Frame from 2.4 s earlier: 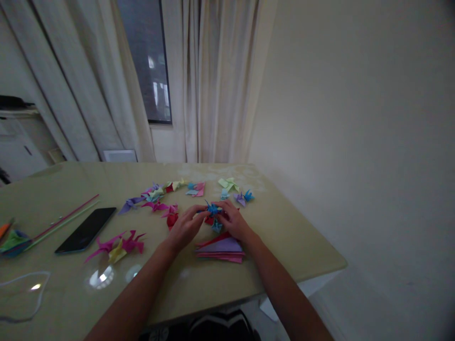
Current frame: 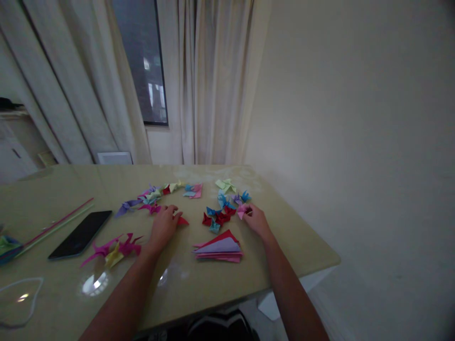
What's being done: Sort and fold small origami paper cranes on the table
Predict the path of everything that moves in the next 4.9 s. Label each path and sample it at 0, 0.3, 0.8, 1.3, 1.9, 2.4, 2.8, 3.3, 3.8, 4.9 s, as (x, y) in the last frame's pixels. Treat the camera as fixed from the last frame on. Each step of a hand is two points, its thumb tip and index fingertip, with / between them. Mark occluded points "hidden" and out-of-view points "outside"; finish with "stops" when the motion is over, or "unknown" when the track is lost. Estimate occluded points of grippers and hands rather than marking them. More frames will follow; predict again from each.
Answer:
red paper crane: (181, 221) (184, 214) (212, 217) (240, 198) (256, 203) (247, 207) (243, 201) stops
magenta paper crane: (152, 208) (152, 208) (152, 208) (160, 209) (168, 209) (170, 210) (182, 209) (215, 219) (241, 201) (238, 205)
magenta paper crane: (129, 246) (129, 246) (129, 246) (129, 246) (129, 246) (129, 246) (129, 246) (129, 246) hidden (164, 202)
yellow paper crane: (114, 256) (114, 256) (114, 256) (114, 256) (114, 256) (114, 256) (114, 256) (114, 256) hidden (174, 218)
magenta paper crane: (102, 251) (102, 251) (102, 251) (102, 251) (102, 251) (102, 251) (102, 251) (102, 251) hidden (147, 217)
left hand: (180, 211)/(178, 210) (180, 208)/(181, 204) (208, 219)/(210, 210) (173, 206)/(173, 195) (171, 208)/(169, 209) (172, 209)/(171, 210) (185, 208)/(186, 207) (215, 223)/(216, 221) unknown
right hand: (242, 213)/(242, 211) (248, 209)/(245, 205) (218, 218)/(213, 212) (243, 201)/(243, 201) (260, 201)/(259, 201) (242, 209)/(250, 203) (243, 203)/(247, 199) (215, 217)/(213, 213) (243, 200)/(239, 199) (239, 203)/(237, 202)

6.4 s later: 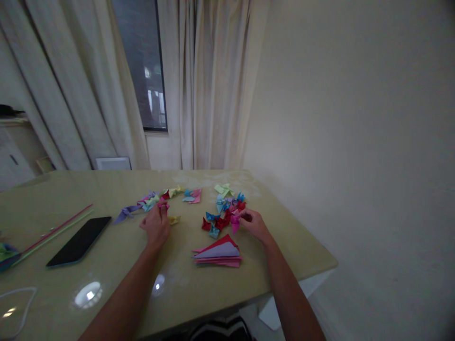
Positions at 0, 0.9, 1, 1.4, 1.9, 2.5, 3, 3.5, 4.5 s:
magenta paper crane: (236, 220) (236, 220) (235, 220) (237, 220) (254, 213) (247, 210) stops
magenta paper crane: (162, 206) (165, 206) (165, 207) (166, 205) (170, 209) (210, 217) (228, 208) (260, 203) (261, 210)
yellow paper crane: (174, 220) (174, 220) (174, 220) (174, 220) (174, 220) (174, 220) (177, 219) (180, 217) (213, 221)
left hand: (163, 205)/(166, 204) (165, 205)/(169, 208) (166, 205)/(170, 208) (167, 205)/(169, 206) (177, 206)/(166, 197) (211, 223)/(208, 223) (188, 216)/(187, 212) (183, 216)/(181, 211) (208, 227)/(212, 221)
right hand: (239, 219)/(238, 219) (238, 221)/(237, 221) (238, 220)/(237, 221) (239, 219)/(238, 219) (255, 210)/(255, 212) (215, 225)/(215, 219) (230, 211)/(231, 212) (261, 202)/(259, 203) (216, 222)/(216, 211)

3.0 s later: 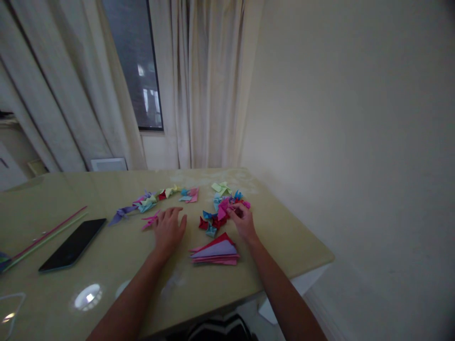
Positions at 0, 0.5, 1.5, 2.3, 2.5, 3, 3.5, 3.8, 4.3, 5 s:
magenta paper crane: (225, 207) (257, 200) (258, 207) stops
yellow paper crane: (174, 218) (177, 217) (209, 220) (231, 227) stops
magenta paper crane: (151, 222) (151, 222) (151, 222) (166, 213) (188, 216) (208, 222) (212, 204) (210, 201) stops
green paper crane: hidden hidden (146, 205) (146, 205) (146, 205) (146, 205) (151, 203) (159, 210) (209, 210) (197, 228)
light blue paper crane: hidden hidden hidden hidden hidden (147, 208) (147, 208) (147, 208) (147, 208) (166, 210)
left hand: (185, 215)/(184, 211) (180, 215)/(177, 211) (205, 226)/(209, 219) (171, 214)/(169, 206) (189, 219)/(191, 205) (203, 227)/(209, 212) (153, 207)/(148, 199) (160, 211)/(160, 207) (181, 216)/(183, 205) (166, 214)/(165, 209)
right hand: (227, 209)/(228, 210) (258, 200)/(256, 201) (213, 220)/(212, 209) (238, 212)/(235, 213) (226, 214)/(223, 213) (213, 222)/(210, 223) (221, 201)/(218, 198) (219, 204)/(215, 203) (213, 206)/(210, 207) (201, 220)/(197, 218)

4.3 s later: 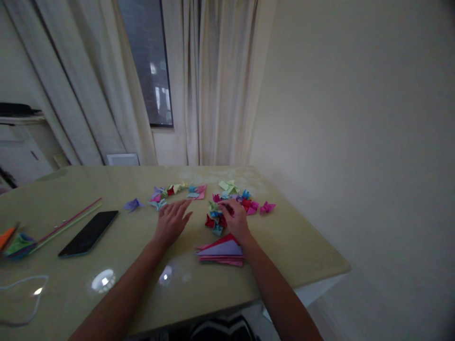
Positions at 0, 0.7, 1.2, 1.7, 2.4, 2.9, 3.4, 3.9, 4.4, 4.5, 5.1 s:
green paper crane: (215, 208) (203, 226) (201, 235) stops
light blue paper crane: (158, 204) (174, 207) (200, 214) (222, 205) (216, 210) (218, 210) stops
dark pink paper crane: hidden (154, 200) (154, 200) (158, 203) (171, 210) (208, 218) (221, 202) (221, 202) (221, 202) (225, 198) (217, 205)
purple paper crane: (132, 205) (132, 205) (132, 205) (132, 205) (132, 205) (132, 205) (140, 203) (150, 206) (153, 209) (154, 208) (161, 205)
left hand: (187, 213)/(190, 202) (174, 210)/(172, 205) (192, 217)/(194, 205) (158, 211)/(157, 206) (171, 210)/(173, 211) (187, 212)/(188, 206) (145, 210)/(140, 204) (147, 210)/(146, 204) (151, 210)/(149, 206) (153, 209)/(150, 208) (165, 208)/(165, 204)
right hand: (220, 205)/(217, 205) (207, 218)/(204, 216) (212, 212)/(210, 212) (232, 200)/(231, 199) (222, 205)/(220, 204) (212, 213)/(210, 214) (227, 201)/(225, 201) (228, 201)/(225, 202) (229, 200)/(227, 201) (233, 198)/(232, 199) (223, 205)/(221, 206)

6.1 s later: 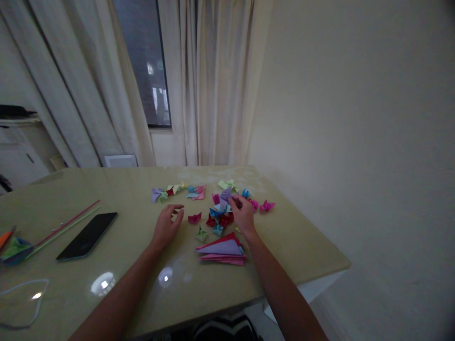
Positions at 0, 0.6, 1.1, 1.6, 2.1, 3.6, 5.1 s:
purple paper crane: (226, 196) (238, 196) stops
pale green paper crane: (163, 196) (166, 199) (193, 212) (206, 221) (206, 221) (221, 204) (243, 207)
left hand: (183, 210)/(184, 207) (163, 204)/(162, 199) (185, 213)/(188, 212) (195, 220)/(198, 218) (200, 223)/(203, 212) (183, 211)/(184, 204) (166, 204)/(162, 202)
right hand: (229, 199)/(227, 200) (238, 198)/(235, 197) (213, 212)/(210, 206) (209, 217)/(208, 217) (209, 217)/(208, 217) (227, 203)/(226, 202) (249, 207)/(248, 206)

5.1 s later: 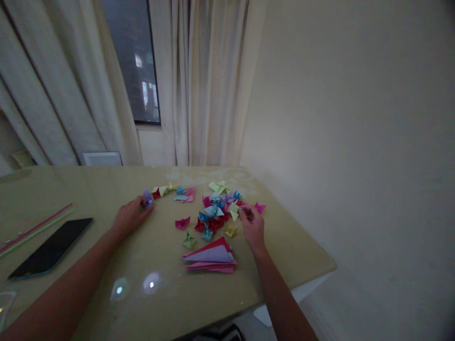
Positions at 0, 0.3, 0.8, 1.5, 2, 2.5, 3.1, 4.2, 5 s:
pale green paper crane: (234, 210) (219, 207) (196, 204) stops
lavender paper crane: (147, 198) (152, 201) (160, 198) (203, 165) (208, 178) (204, 185) stops
pink paper crane: hidden hidden (189, 189) hidden hidden (172, 187) (197, 174) (178, 237) (180, 212)
flat pink folded paper: (189, 197) (189, 197) (189, 197) (189, 197) (189, 197) (189, 197) (189, 197) (187, 197) (199, 204)
left hand: (151, 207)/(147, 204) (149, 211)/(151, 208) (154, 202)/(155, 205) (199, 168)/(202, 171) (184, 200)/(187, 198) (175, 189)/(176, 183) (200, 179)/(200, 166) (179, 197)/(179, 200) (178, 199)/(178, 198)
right hand: (240, 209)/(239, 209) (225, 207)/(223, 205) (200, 198)/(196, 199) (203, 176)/(201, 170) (210, 181)/(211, 182) (219, 174)/(217, 171) (204, 176)/(201, 173) (181, 229)/(182, 230) (204, 199)/(203, 198)

